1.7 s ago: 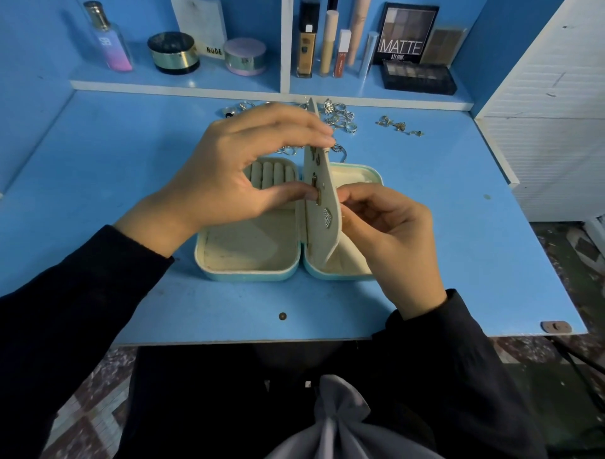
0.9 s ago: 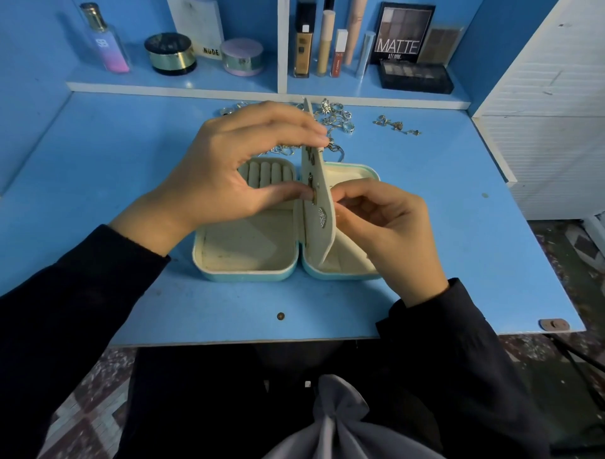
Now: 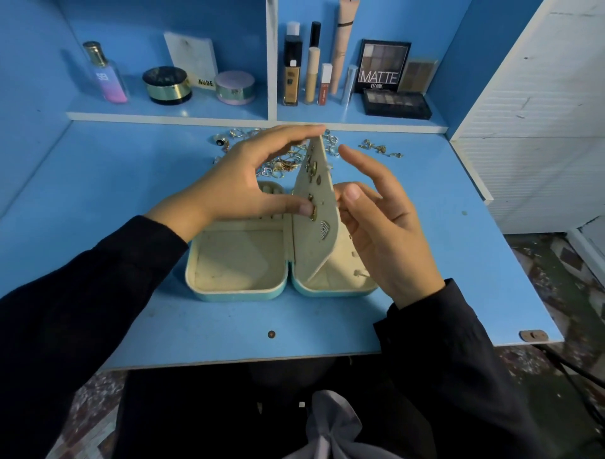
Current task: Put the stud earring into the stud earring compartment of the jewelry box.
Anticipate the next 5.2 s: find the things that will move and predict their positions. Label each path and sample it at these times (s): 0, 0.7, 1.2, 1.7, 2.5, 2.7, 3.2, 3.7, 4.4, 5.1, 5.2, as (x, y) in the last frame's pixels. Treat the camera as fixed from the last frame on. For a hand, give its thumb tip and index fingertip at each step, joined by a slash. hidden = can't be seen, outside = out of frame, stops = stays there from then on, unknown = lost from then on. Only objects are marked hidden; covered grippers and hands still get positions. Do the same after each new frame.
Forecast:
cream perforated earring panel of jewelry box: (315, 206) (341, 232) (335, 239) (335, 239) (335, 239) (335, 239) (335, 239) (335, 239) (337, 231) (340, 218) (340, 216)
green gem stud earring: (312, 208) (350, 236) (348, 242) (347, 233) stops
pineapple-shaped stud earring: (367, 145) (367, 145) (367, 145) (367, 145) (365, 141) (368, 139) (367, 135) (348, 180) hidden hidden hidden
left hand: (318, 208)/(320, 134) (349, 231)/(368, 172) (350, 234)/(363, 189) (356, 141)/(361, 134) (361, 139)/(362, 139) (365, 135)/(365, 136) (365, 136)/(368, 130) (345, 181)/(344, 179) (333, 258)/(341, 263) (339, 255)/(347, 255) (339, 256)/(344, 254)
right hand: (346, 183)/(336, 151) (377, 232)/(374, 216) (373, 242)/(371, 231) (414, 176)/(411, 171) (409, 156)/(406, 156) (416, 150)/(413, 152) (437, 159)/(429, 154) (401, 218)/(399, 216) (392, 241)/(385, 244) (393, 222)/(385, 223) (393, 220)/(384, 221)

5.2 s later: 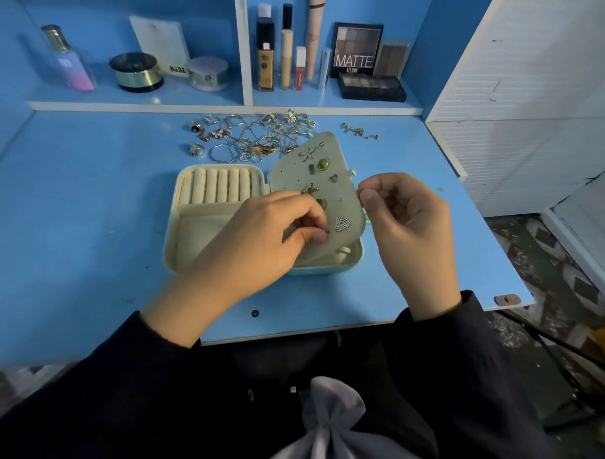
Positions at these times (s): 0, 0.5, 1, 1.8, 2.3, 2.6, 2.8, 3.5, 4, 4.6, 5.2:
cream perforated earring panel of jewelry box: (317, 192) (307, 186) (292, 181) (284, 177) (284, 177) (286, 177) (288, 177) (285, 176) (287, 173) (317, 197) (319, 214)
pineapple-shaped stud earring: hidden (319, 228) (300, 219) hidden hidden hidden hidden hidden hidden (330, 247) (330, 247)
left hand: (318, 232)/(323, 229) (312, 228)/(309, 222) (301, 235)/(288, 222) (288, 231)/(278, 215) (288, 233)/(277, 213) (290, 233)/(279, 214) (292, 235)/(281, 215) (288, 234)/(280, 209) (294, 239)/(285, 212) (325, 241)/(320, 208) (324, 252)/(322, 220)
right hand: (369, 194)/(360, 194) (355, 178)/(345, 177) (329, 174)/(320, 171) (302, 221)/(299, 214) (299, 219)/(302, 217) (300, 218)/(298, 218) (297, 220)/(295, 219) (293, 221)/(292, 214) (311, 211)/(310, 181) (349, 226)/(346, 195) (355, 251)/(351, 222)

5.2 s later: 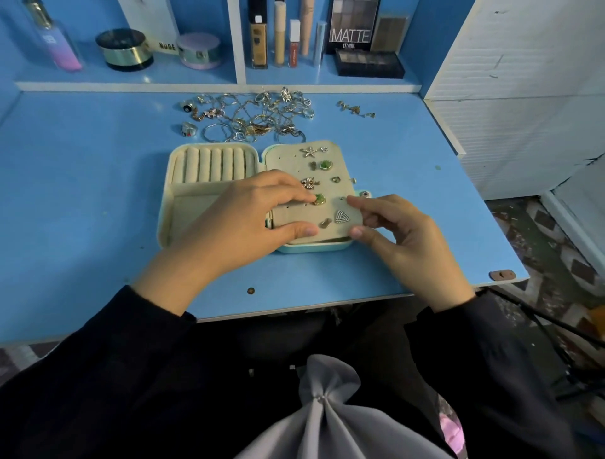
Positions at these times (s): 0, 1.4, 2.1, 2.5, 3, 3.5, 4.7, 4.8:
fish-shaped stud earring: (355, 110) (355, 110) (355, 111) (356, 106) (354, 95) (306, 116) (278, 152) (280, 151)
left hand: (318, 228)/(317, 198) (347, 102)/(354, 101) (352, 107)/(351, 111) (354, 95)/(353, 98) (353, 80)/(353, 84) (304, 104)/(306, 106) (279, 135)/(278, 144) (282, 135)/(280, 144)
right hand: (350, 228)/(346, 199) (382, 116)/(374, 116) (385, 113)/(379, 114) (388, 110)/(383, 110) (386, 108)/(383, 106) (348, 147)/(347, 145) (345, 129)/(340, 130) (344, 129)/(339, 129)

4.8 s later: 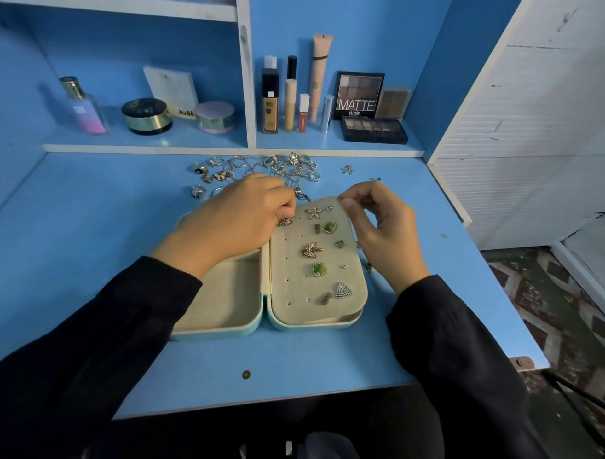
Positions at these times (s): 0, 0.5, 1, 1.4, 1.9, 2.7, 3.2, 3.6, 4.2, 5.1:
cream perforated earring panel of jewelry box: (317, 261) (317, 261) (316, 259) (317, 258) (302, 243) (285, 241) stops
fish-shaped stud earring: (285, 221) (290, 224) (290, 221) (290, 223) (281, 215) (269, 210) stops
left hand: (287, 206)/(285, 213) (292, 211)/(293, 215) (294, 210)/(300, 204) (300, 215)/(302, 208) (284, 209)/(287, 193) (274, 206)/(272, 183) (270, 205)/(269, 188) stops
right hand: (348, 202)/(344, 202) (348, 203)/(343, 203) (346, 201)/(342, 201) (345, 199)/(343, 199) (321, 173)/(318, 174) (289, 206)/(288, 200) (285, 210)/(284, 200) (281, 207)/(282, 199) (280, 208)/(278, 204) (278, 209)/(278, 205)

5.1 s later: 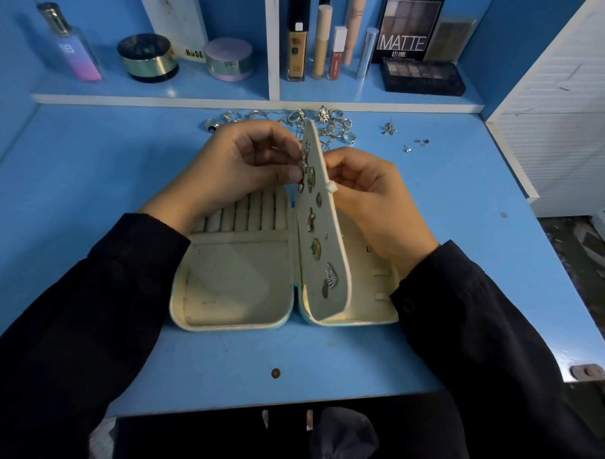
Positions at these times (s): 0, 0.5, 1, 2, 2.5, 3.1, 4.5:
cream perforated earring panel of jewelry box: (320, 222) (320, 222) (329, 225) (353, 252) stops
fish-shaped stud earring: (301, 185) (300, 185) (303, 185) (326, 201) stops
left hand: (300, 177)/(297, 155) (298, 176)/(297, 154) (305, 176)/(304, 154) (341, 193)/(350, 179) (338, 195)/(349, 180) (361, 151)/(364, 150) (382, 144)/(387, 145)
right hand: (312, 183)/(311, 176) (312, 182)/(312, 174) (351, 152)/(344, 138) (386, 210)/(383, 196) (385, 210)/(380, 196) (433, 174)/(425, 171) (434, 157)/(430, 159)

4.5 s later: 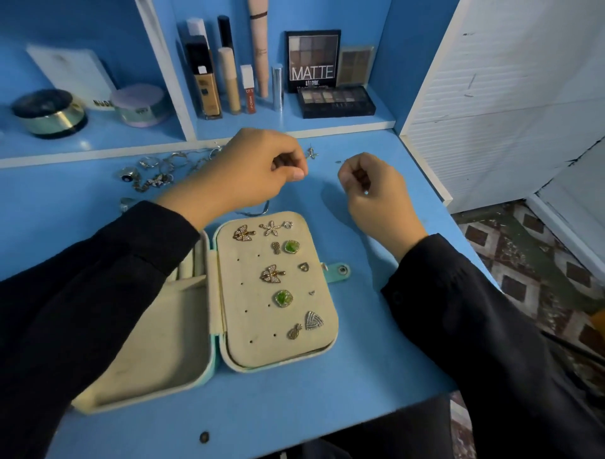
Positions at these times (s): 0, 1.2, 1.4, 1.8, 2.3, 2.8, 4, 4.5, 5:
cream perforated earring panel of jewelry box: (275, 289) (277, 287) (277, 287) (277, 288) (276, 287) (274, 284) (220, 273) (226, 270) (229, 268)
left hand: (297, 171)/(302, 172) (250, 250)/(258, 251) (252, 249)/(260, 249) (255, 249)/(264, 245) (253, 251)/(264, 246) (255, 246)/(265, 214) (207, 248)/(193, 183) stops
right hand: (349, 177)/(344, 180) (316, 220)/(311, 225) (315, 218)/(311, 223) (317, 218)/(311, 222) (317, 219)/(311, 223) (315, 203)/(308, 209) (244, 231)/(240, 230) (234, 241)/(228, 239) (230, 244)/(228, 238)

